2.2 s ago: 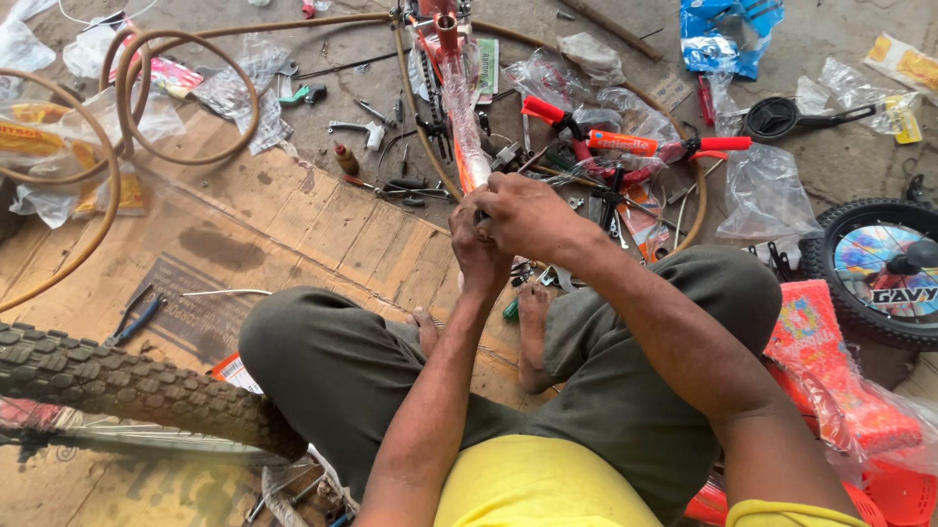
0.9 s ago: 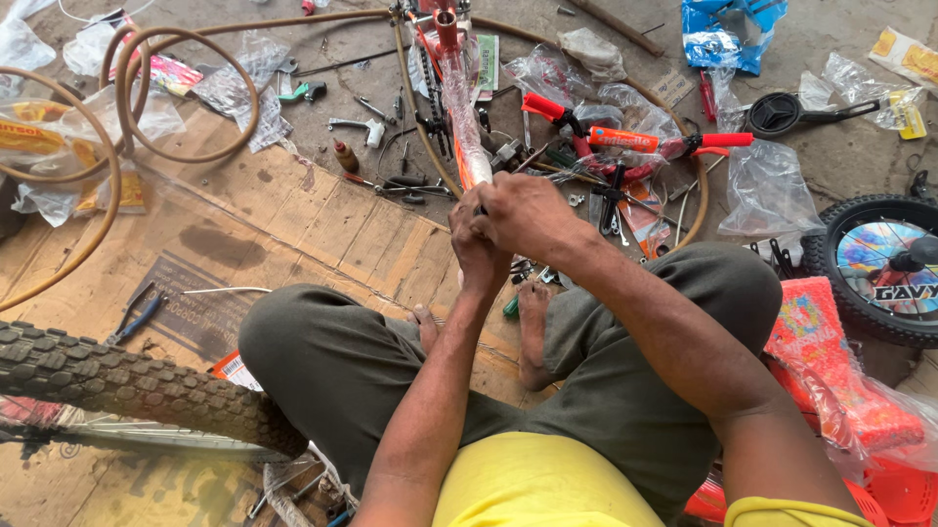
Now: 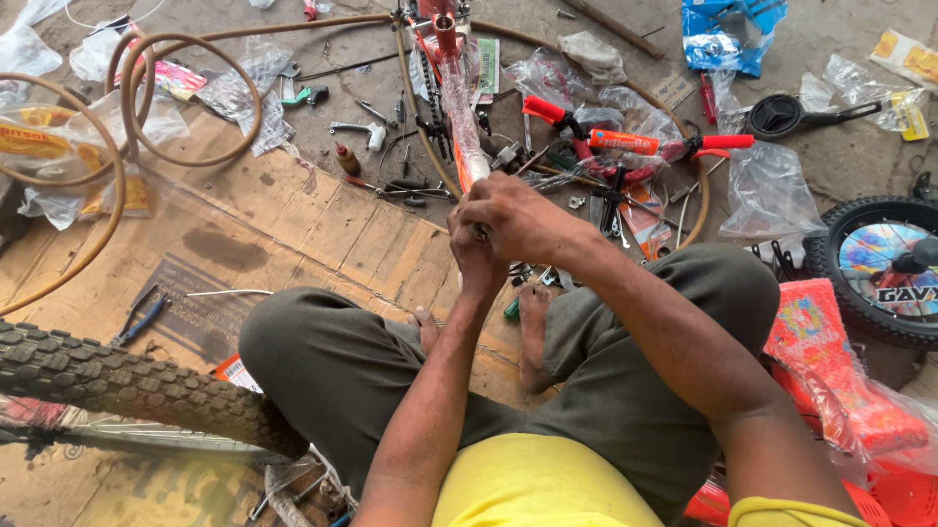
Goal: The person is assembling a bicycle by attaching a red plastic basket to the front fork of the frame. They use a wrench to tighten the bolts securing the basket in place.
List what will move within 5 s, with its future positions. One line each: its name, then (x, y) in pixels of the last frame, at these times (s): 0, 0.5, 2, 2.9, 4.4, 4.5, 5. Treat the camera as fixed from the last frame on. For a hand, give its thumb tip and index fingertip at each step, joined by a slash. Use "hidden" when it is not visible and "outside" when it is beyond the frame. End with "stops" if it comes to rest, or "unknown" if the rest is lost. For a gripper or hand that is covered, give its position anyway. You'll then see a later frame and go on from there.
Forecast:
dark metal headset nut: (481, 228) (483, 230) hidden (486, 223) (482, 217) (482, 219) (485, 208)
right hand: (479, 233)/(459, 223) (482, 237)/(459, 227) (485, 217)/(485, 203) (501, 230)/(462, 212) (486, 221)/(479, 200) (493, 221)/(474, 203) (472, 217)/(498, 195)

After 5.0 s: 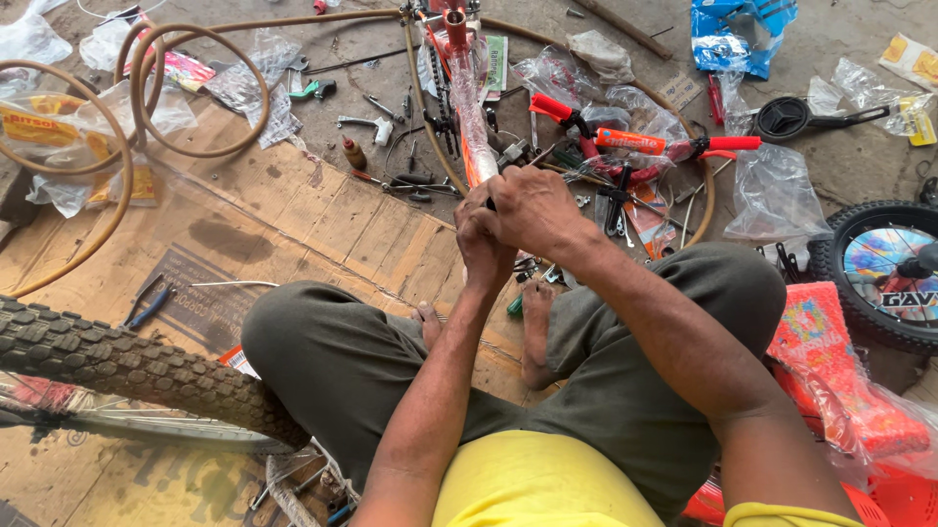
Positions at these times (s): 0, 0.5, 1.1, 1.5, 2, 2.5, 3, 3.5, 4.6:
right hand: (478, 215)/(504, 194) (479, 223)/(505, 195) (475, 219)/(515, 194) (505, 219)/(477, 194) (480, 222)/(483, 202) (493, 223)/(488, 198) (503, 228)/(469, 201) (488, 217)/(481, 196) (491, 222)/(473, 208)

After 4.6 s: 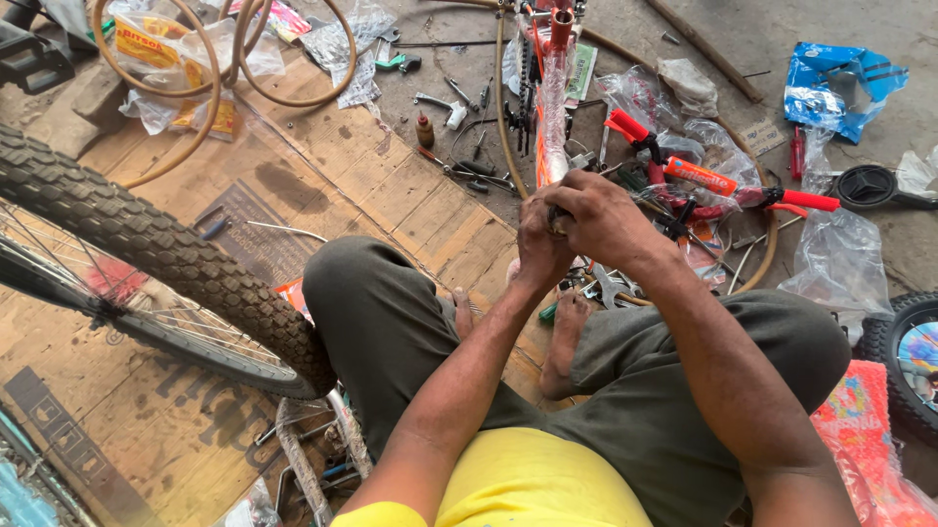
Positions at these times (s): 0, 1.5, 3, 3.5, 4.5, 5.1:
dark metal headset nut: (558, 218) (563, 220) (575, 207) (578, 204) hidden hidden
left hand: (582, 216)/(569, 192) (581, 224)/(568, 203) (575, 264)/(551, 255) (576, 260)/(550, 252) (543, 197)/(541, 191) (527, 187)/(522, 178)
right hand: (562, 220)/(547, 203) (568, 214)/(546, 197) (580, 236)/(564, 178) (569, 228)/(570, 182) (800, 267)/(789, 268) outside

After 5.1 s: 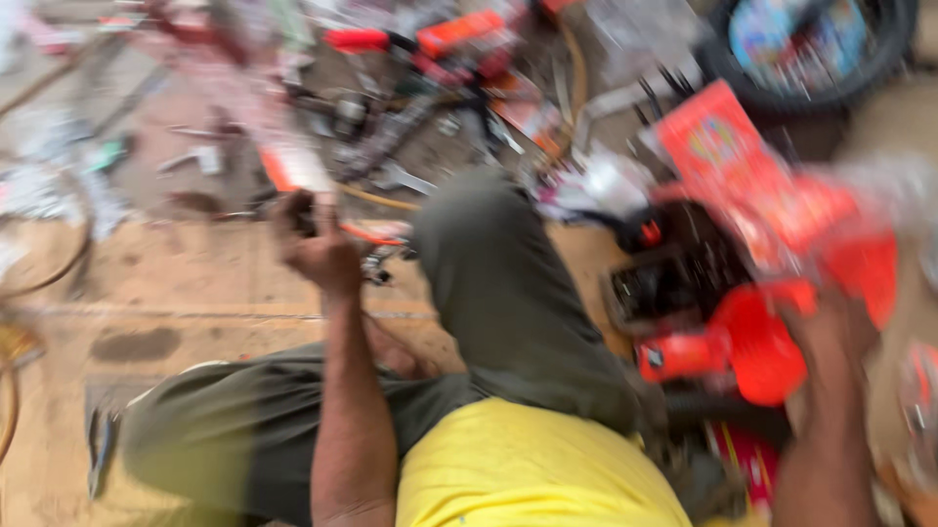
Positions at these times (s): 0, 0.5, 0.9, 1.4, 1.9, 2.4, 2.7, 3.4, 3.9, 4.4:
red plastic basket: (762, 341) (689, 335) (603, 328) (426, 314) (504, 337) (406, 300) (392, 306) (374, 296) (259, 352) (276, 348)
plastic-wrapped bicycle frame: (249, 102) (247, 108) (261, 119) (282, 162) (286, 172) (281, 169) (282, 165) (290, 167) (283, 169) (236, 119)
left hand: (322, 201)/(310, 197) (326, 200)/(325, 194) (369, 211)/(356, 193) (299, 229)/(339, 201) (320, 223)/(344, 205) (329, 227)/(345, 207) (351, 223)/(351, 203) (343, 210)/(357, 199) (361, 236)/(352, 199) (382, 278)/(353, 247)

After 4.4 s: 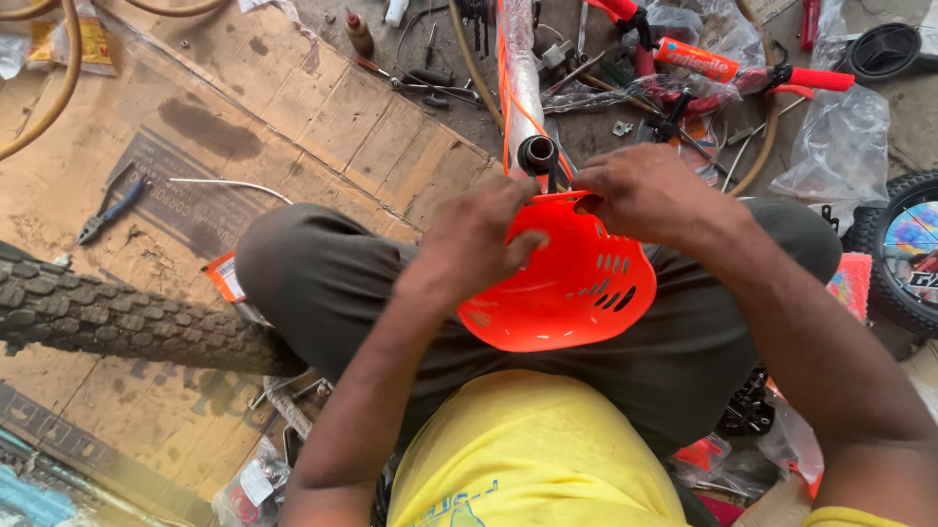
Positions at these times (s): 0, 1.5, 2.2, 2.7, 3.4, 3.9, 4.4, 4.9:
left hand: (535, 236)/(525, 191) (540, 223)/(524, 204) (545, 221)/(517, 146) (543, 220)/(516, 130) stops
right hand: (589, 208)/(580, 194) (528, 181)/(525, 161) (533, 184)/(525, 158) (530, 177)/(521, 153) (524, 175)/(544, 149) (528, 173)/(537, 156) (549, 189)/(520, 172) (523, 172)/(538, 150)

